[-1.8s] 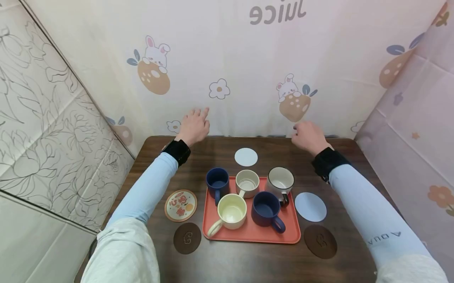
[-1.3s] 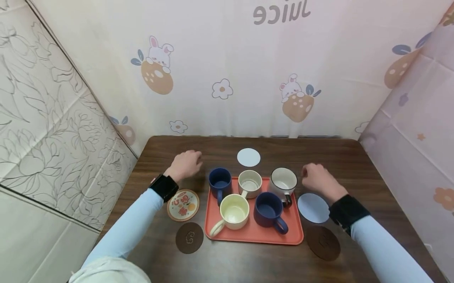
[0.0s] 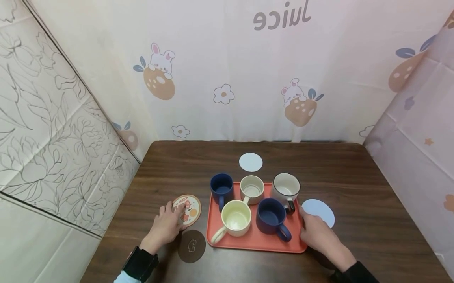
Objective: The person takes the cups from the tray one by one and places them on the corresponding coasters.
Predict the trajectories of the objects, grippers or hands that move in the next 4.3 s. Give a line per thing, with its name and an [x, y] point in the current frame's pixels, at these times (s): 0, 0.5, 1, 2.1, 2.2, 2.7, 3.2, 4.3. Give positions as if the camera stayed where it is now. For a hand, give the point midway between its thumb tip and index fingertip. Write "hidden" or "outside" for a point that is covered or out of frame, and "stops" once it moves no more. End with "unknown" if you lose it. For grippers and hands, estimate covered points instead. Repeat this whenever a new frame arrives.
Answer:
colorful patterned coaster: [185, 211] [187, 206] [189, 200] [192, 194] [192, 193] [195, 186] [199, 182] [210, 170]
left hand: [191, 217] [194, 215] [197, 208] [196, 201] [196, 201] [200, 195] [205, 188] [216, 176]

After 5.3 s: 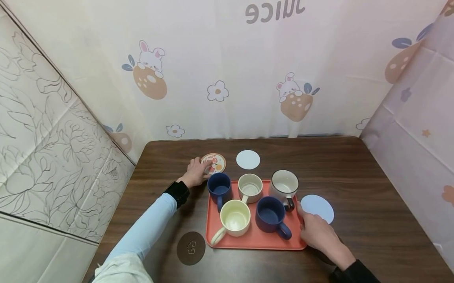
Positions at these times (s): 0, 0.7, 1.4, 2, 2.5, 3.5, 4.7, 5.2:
small dark brown coaster: [191, 248] [191, 248] [191, 248] [191, 248] [191, 248] [191, 245] [191, 234] [192, 229]
left hand: [220, 169] [223, 167] [223, 167] [212, 189] [209, 240] [203, 254] [204, 257] [204, 258]

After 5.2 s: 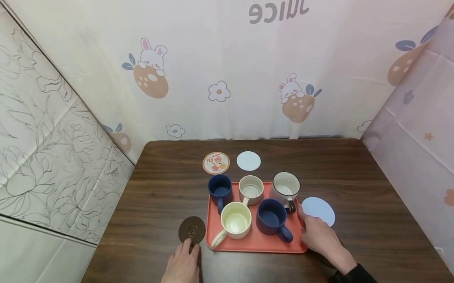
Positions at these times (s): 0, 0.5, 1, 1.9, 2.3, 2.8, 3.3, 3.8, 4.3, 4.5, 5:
small dark brown coaster: [192, 231] [192, 225] [192, 221] [192, 208] [190, 201] [190, 192] [189, 185] [187, 178] [186, 171] [187, 168] [187, 165]
left hand: [204, 260] [204, 254] [205, 248] [203, 232] [201, 223] [200, 212] [199, 203] [198, 194] [197, 186] [197, 183] [197, 180]

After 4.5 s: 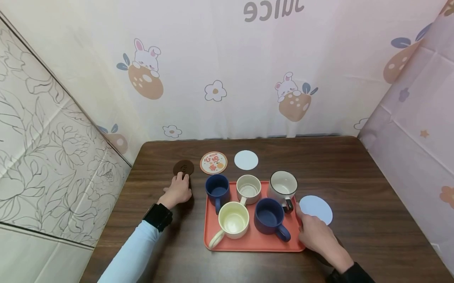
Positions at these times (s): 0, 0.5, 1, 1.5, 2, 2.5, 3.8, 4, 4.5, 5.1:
left hand: [195, 183] [195, 180] [196, 180] [196, 179] [194, 180] [209, 218] [212, 234] stops
right hand: [305, 219] [305, 219] [306, 219] [305, 219] [305, 218] [321, 220] [324, 217] [325, 217] [325, 214] [324, 212]

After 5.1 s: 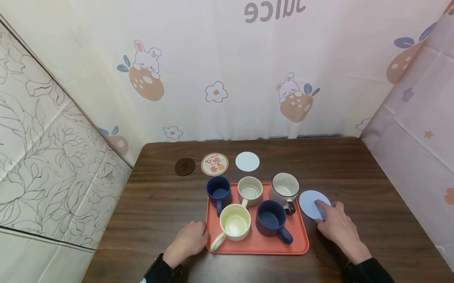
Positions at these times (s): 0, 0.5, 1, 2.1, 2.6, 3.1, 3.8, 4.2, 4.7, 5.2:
light blue coaster: [315, 205] [314, 200] [314, 199] [309, 187] [307, 184] [304, 181] [298, 174] [293, 172] [289, 169] [287, 166]
right hand: [326, 214] [326, 209] [326, 207] [320, 195] [320, 193] [317, 189] [310, 181] [305, 178] [300, 174] [297, 172]

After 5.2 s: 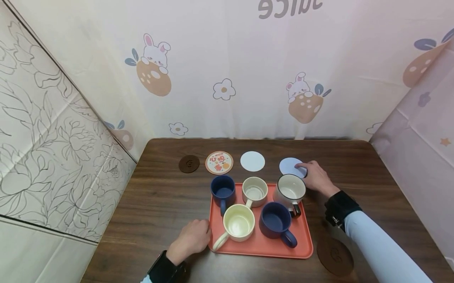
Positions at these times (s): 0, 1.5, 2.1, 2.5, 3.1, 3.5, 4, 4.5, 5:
large dark brown coaster: [336, 257] [336, 257] [336, 257] [336, 257] [336, 257] [335, 256] [335, 255] [331, 249] [328, 243]
right hand: [303, 174] [298, 168] [304, 170] [323, 198] [332, 245] [332, 244] [332, 253] [333, 250] [334, 248]

